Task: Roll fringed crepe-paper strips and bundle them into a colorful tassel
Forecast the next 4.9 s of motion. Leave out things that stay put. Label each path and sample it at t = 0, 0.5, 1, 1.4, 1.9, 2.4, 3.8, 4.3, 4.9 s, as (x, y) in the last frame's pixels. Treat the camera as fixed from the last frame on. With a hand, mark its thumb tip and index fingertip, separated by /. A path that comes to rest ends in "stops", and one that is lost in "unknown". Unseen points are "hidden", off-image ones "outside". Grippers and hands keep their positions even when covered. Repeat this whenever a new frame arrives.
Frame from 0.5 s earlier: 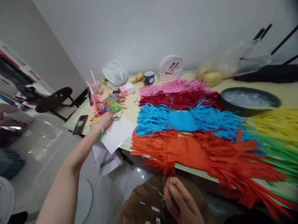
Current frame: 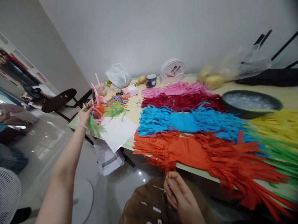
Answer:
bundle of multicolored fringed paper strips: (94, 118) (151, 175) (185, 201) (172, 181) (167, 173) (167, 172) (177, 207) (177, 205) (174, 197)
needle threaded with thin pale ribbon: (166, 187) (183, 156) (193, 171) (190, 178) (183, 179) (183, 178) hidden (190, 175) (180, 173)
left hand: (88, 103)/(88, 105) (160, 164)/(152, 161) (189, 182)/(185, 178) (174, 172)/(173, 169) (175, 174)/(177, 175) (168, 174)/(177, 169) (179, 192)/(174, 185) (181, 190)/(175, 184) (178, 181)/(175, 186)
right hand: (168, 178)/(166, 183) (174, 158)/(173, 152) (194, 174)/(193, 179) (198, 181)/(190, 171) (186, 184)/(181, 184) (186, 182)/(183, 184) (223, 198)/(215, 192) (191, 181)/(187, 182) (182, 176)/(178, 175)

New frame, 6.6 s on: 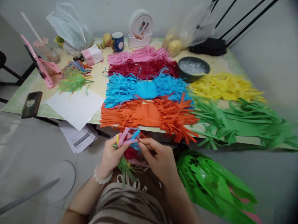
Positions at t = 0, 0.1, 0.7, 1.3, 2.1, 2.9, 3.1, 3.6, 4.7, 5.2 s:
bundle of multicolored fringed paper strips: (129, 151) (129, 151) (129, 150) (129, 154) (129, 159) (128, 149) (129, 149) (129, 147) (130, 153) (129, 155)
needle threaded with thin pale ribbon: (139, 141) (139, 141) (138, 141) (150, 140) (140, 139) (137, 142) hidden hidden (202, 156) (167, 145)
left hand: (131, 143)/(130, 138) (131, 142)/(130, 138) (131, 143)/(133, 146) unknown
right hand: (140, 144)/(136, 145) (140, 144)/(136, 145) (139, 143)/(136, 147) (154, 134)/(153, 139) (139, 140)/(137, 141) (137, 144)/(139, 145) (138, 142)/(141, 141) (138, 144)/(138, 138) (221, 141)/(219, 147) (137, 137)/(136, 139)

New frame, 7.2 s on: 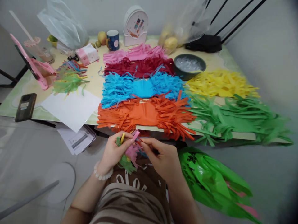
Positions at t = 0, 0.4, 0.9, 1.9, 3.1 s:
left hand: (135, 140)/(134, 141) (140, 146)/(139, 150) (142, 145)/(141, 149) (134, 140)/(138, 139) (133, 138)/(134, 134)
right hand: (142, 143)/(138, 144) (138, 144)/(135, 140) (142, 140)/(137, 140) (140, 139)/(138, 135) (145, 142)/(139, 138)

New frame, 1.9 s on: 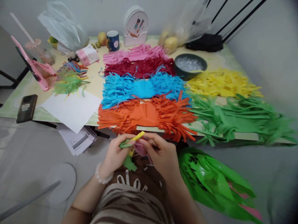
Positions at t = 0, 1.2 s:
left hand: (135, 141)/(139, 140) (133, 139)/(134, 135)

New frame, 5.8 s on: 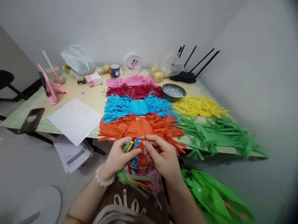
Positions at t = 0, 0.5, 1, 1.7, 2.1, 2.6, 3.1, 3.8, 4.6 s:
bundle of multicolored fringed paper strips: (135, 159) (131, 154) (130, 149) (133, 149) (134, 151) (135, 164) (132, 156) (132, 151) (135, 163)
needle threaded with thin pale ribbon: (145, 137) (147, 142) (139, 144) hidden hidden hidden (137, 147) hidden hidden
left hand: (142, 149)/(133, 151) (132, 141)/(132, 139) (132, 142)/(132, 141) (136, 151)/(141, 149) (139, 155)/(140, 155) (142, 158)/(140, 162) (133, 149)/(133, 144) (135, 151)/(137, 149) (139, 154)/(140, 155)
right hand: (143, 141)/(141, 140) (148, 146)/(143, 139) (143, 148)/(136, 143) (141, 148)/(141, 142) (150, 147)/(151, 149) (139, 148)/(137, 149) (142, 154)/(136, 151) (141, 152)/(138, 149) (151, 151)/(148, 148)

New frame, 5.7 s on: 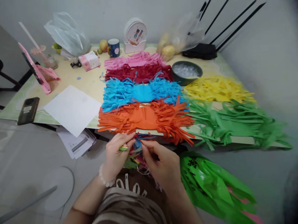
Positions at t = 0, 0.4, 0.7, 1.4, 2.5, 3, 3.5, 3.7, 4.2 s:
bundle of multicolored fringed paper strips: (133, 151) (132, 151) (133, 150) (134, 159) (130, 151) (131, 155) (134, 155) (136, 157) (132, 160)
left hand: (134, 140)/(137, 134) (133, 143)/(137, 135) (134, 144)/(137, 143) (138, 144)/(139, 149) (132, 139)/(132, 137) (133, 140)/(135, 137) (140, 147)/(143, 145) (136, 143)/(142, 141) (137, 144)/(138, 148)
right hand: (143, 147)/(138, 145) (144, 146)/(140, 145) (141, 144)/(141, 140) (144, 145)/(140, 143) (142, 144)/(138, 142) (141, 144)/(137, 145) (148, 139)/(147, 142) (149, 141)/(145, 140) (143, 140)/(140, 140)

